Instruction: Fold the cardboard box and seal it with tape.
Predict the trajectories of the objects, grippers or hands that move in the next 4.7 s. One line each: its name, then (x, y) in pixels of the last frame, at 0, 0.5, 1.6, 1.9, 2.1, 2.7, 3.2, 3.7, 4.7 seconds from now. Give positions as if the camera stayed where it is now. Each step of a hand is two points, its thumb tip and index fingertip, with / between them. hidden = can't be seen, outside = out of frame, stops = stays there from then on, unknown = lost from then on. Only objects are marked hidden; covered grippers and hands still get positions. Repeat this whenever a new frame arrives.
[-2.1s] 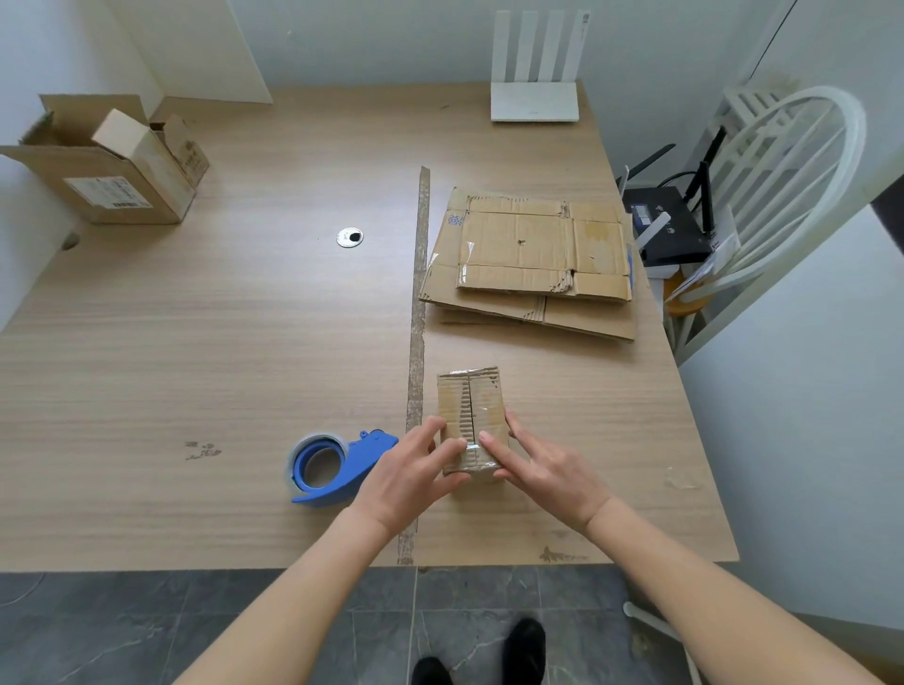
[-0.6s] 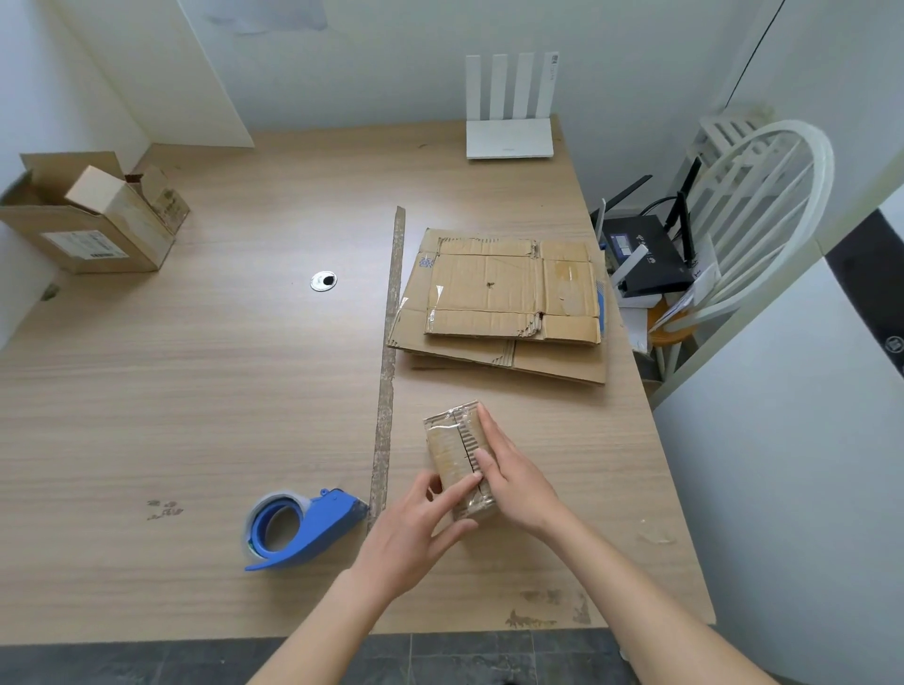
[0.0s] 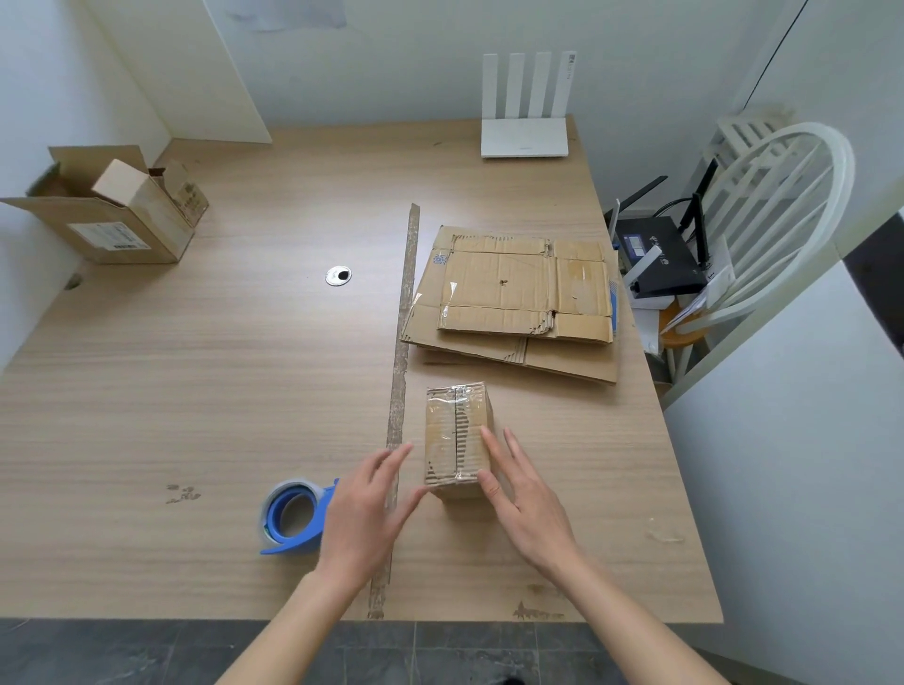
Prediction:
small cardboard box: (458, 439) (455, 441) (455, 441) (455, 441) (455, 441) (473, 434) (467, 430) (468, 430) (478, 432)
blue tape dispenser: (299, 516) (314, 509) (321, 495) (336, 490) (347, 491) (390, 478) (371, 483) (386, 492) (363, 467)
left hand: (417, 488)/(399, 443) (344, 517)/(328, 480) (363, 469)/(362, 436) (379, 464)/(367, 441) (387, 469)/(376, 444) (428, 469)/(418, 436) (407, 466)/(406, 439) (427, 472)/(396, 466) (432, 446)/(417, 448)
right hand: (477, 469)/(482, 424) (477, 478)/(479, 430) (510, 457)/(508, 466) (501, 463)/(502, 471) (502, 467)/(503, 474) (505, 436)/(523, 409) (464, 442)/(493, 399) (462, 444)/(491, 400) (463, 444)/(500, 405)

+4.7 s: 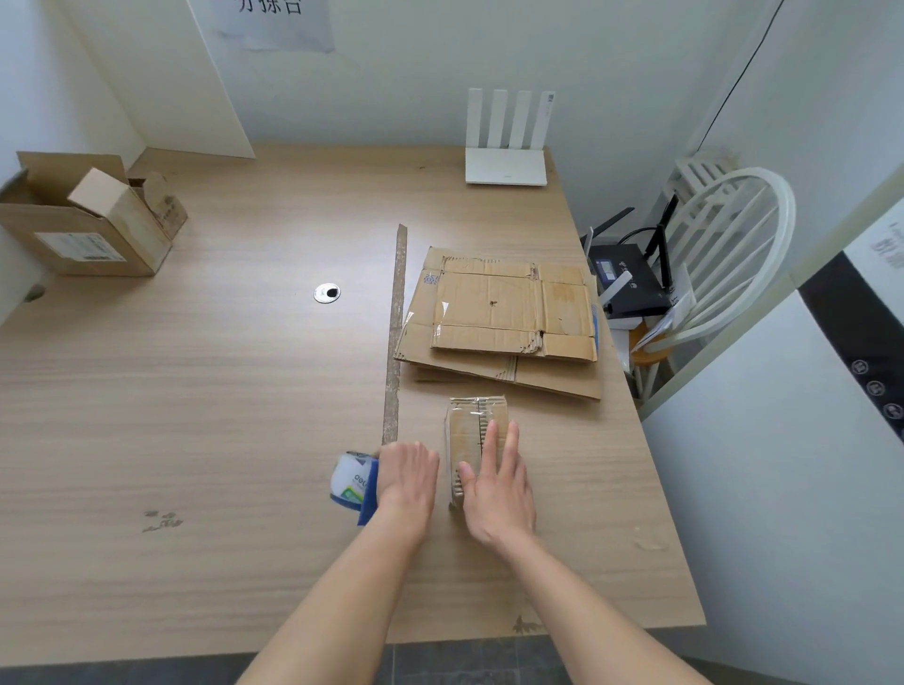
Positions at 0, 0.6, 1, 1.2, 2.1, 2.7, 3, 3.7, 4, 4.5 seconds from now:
small cardboard box: (477, 449) (480, 444) (480, 442) (483, 447) (480, 447) (479, 446) (490, 381) (359, 200) (193, 228) (80, 289)
blue tape dispenser: (367, 486) (346, 489) stops
left hand: (432, 464)/(416, 466) (371, 522)/(357, 475) (450, 490)/(452, 455) (452, 498)/(457, 459) (479, 496)/(472, 445) (480, 464)/(445, 402) (476, 372)/(483, 356) (336, 207)/(215, 97) (26, 159)/outside outside
right hand: (464, 460)/(498, 422) (439, 477)/(498, 423) (477, 461)/(499, 417) (473, 498)/(494, 432) (481, 494)/(507, 432) (501, 465)/(507, 430) (522, 360)/(526, 370) (367, 199)/(425, 49) (158, 257)/(186, 134) (8, 281)/(37, 220)

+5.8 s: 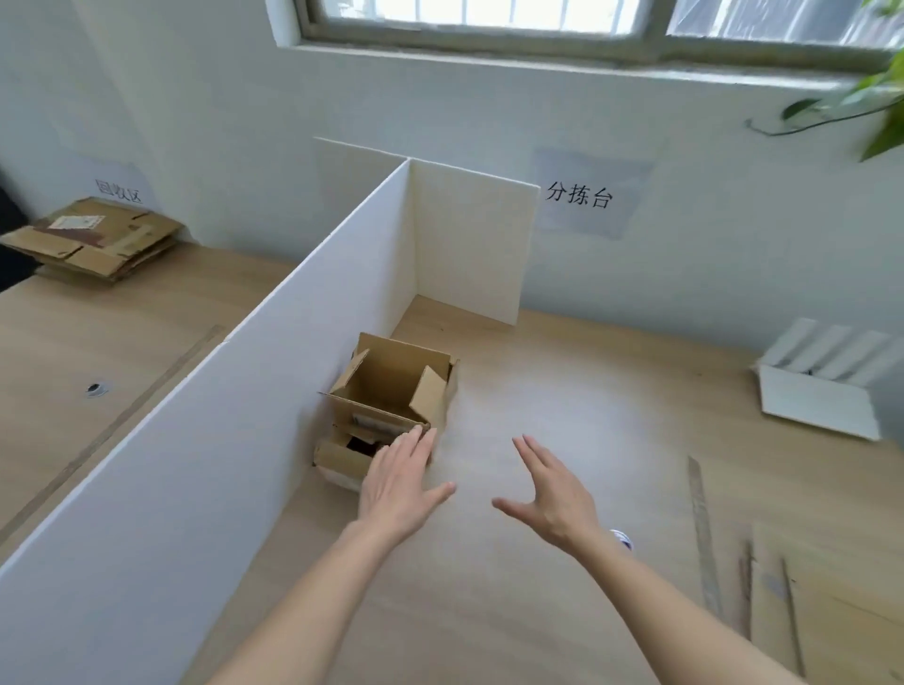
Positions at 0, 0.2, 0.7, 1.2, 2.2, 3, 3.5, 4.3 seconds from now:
plain medium cardboard box: (847, 628) (847, 628) (847, 628) (862, 680) outside outside outside outside
left hand: (457, 473)/(432, 417) (623, 486)/(590, 418) outside outside/(841, 611) outside outside outside outside
right hand: (493, 494)/(517, 431) (651, 502)/(674, 436) outside outside outside outside outside outside

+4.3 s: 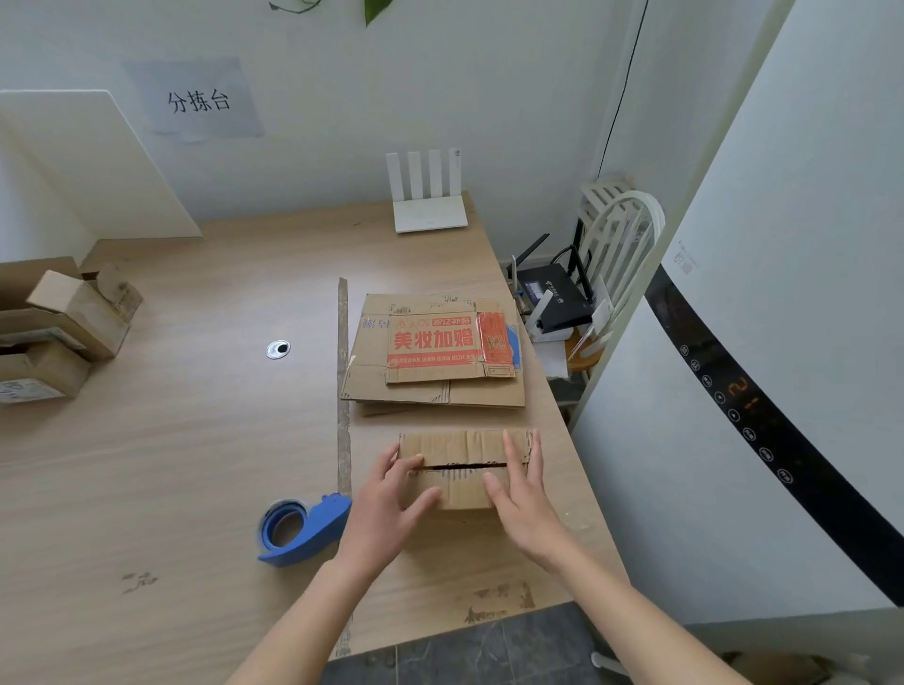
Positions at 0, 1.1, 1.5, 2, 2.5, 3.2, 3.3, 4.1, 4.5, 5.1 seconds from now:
blue tape dispenser: (302, 530) (302, 530) (302, 530) (302, 530) (302, 530) (302, 530) (302, 530) (305, 515) (345, 466) (402, 459)
plain medium cardboard box: (466, 473) (454, 483) (446, 480) (439, 504) (441, 482) (441, 490) (438, 487) (435, 500) (414, 497) (422, 504)
left hand: (437, 492)/(422, 461) (437, 516)/(430, 436) (433, 506)/(425, 426) (416, 527)/(417, 445) (415, 520)/(423, 433) (428, 525)/(417, 445) (429, 525)/(418, 444) (322, 509)/(308, 478) (368, 460)/(369, 424) (423, 453)/(417, 431)
right hand: (487, 471)/(504, 429) (473, 480)/(484, 423) (463, 460)/(481, 412) (454, 506)/(473, 433) (454, 502)/(476, 426) (457, 492)/(469, 431) (456, 490)/(467, 429) (468, 505)/(476, 441) (429, 489)/(447, 434) (463, 467)/(447, 439)

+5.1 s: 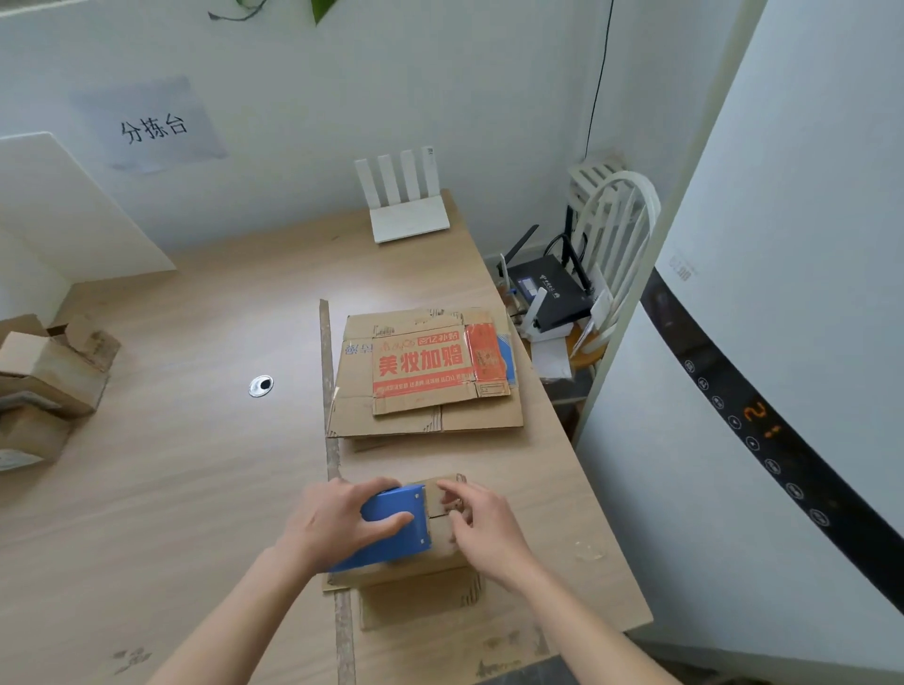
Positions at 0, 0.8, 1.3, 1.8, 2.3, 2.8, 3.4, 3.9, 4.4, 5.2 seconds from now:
blue tape dispenser: (377, 530) (346, 525) (347, 525) (372, 523) (377, 522) (357, 519) (240, 565) (231, 567) (219, 564) (242, 536)
plain medium cardboard box: (417, 554) (410, 555) (410, 555) (410, 555) (410, 555) (412, 550) (400, 545) stops
left hand: (405, 513)/(401, 480) (390, 515)/(393, 481) (397, 503)/(389, 479) (420, 507)/(405, 482) (422, 505)/(407, 479) (400, 504)/(390, 476) (287, 541)/(289, 526) (279, 546)/(281, 525) (261, 546)/(275, 523) (267, 535)/(255, 516)
right hand: (456, 513)/(437, 481) (424, 519)/(421, 508) (456, 508)/(458, 505) (478, 510)/(479, 509) (475, 501)/(486, 494) (459, 493)/(466, 491) (449, 499)/(461, 497) (443, 501)/(458, 497) stops

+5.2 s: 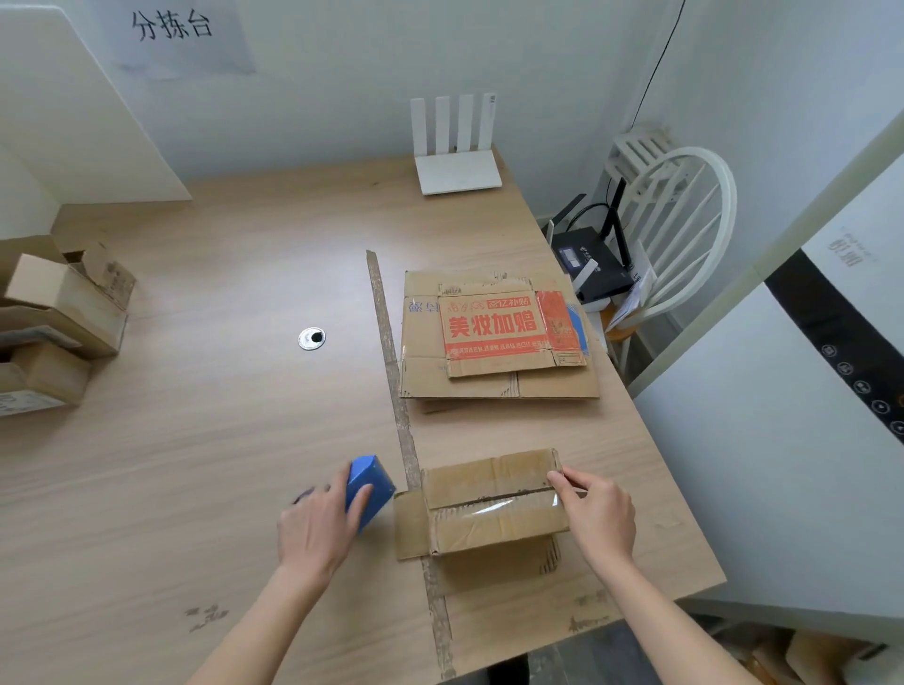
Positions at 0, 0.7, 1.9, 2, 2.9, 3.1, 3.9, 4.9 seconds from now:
blue tape dispenser: (346, 497) (310, 507) (306, 513) (308, 502) (299, 518) (296, 527) (336, 597) (347, 576)
plain medium cardboard box: (490, 511) (486, 509) (435, 494) stops
left hand: (362, 496)/(343, 476) (449, 494)/(408, 460) (368, 500)/(347, 464) (348, 508)/(317, 474) (333, 487)/(324, 449) (340, 484)/(334, 438) (379, 562)/(362, 522) (389, 544)/(354, 526)
right hand: (553, 473)/(562, 469) (554, 485)/(557, 475) (415, 575)/(456, 481) (415, 574)/(455, 479) (377, 456)/(387, 429) (394, 456)/(391, 448) (524, 545)/(524, 547) (499, 552)/(521, 510)

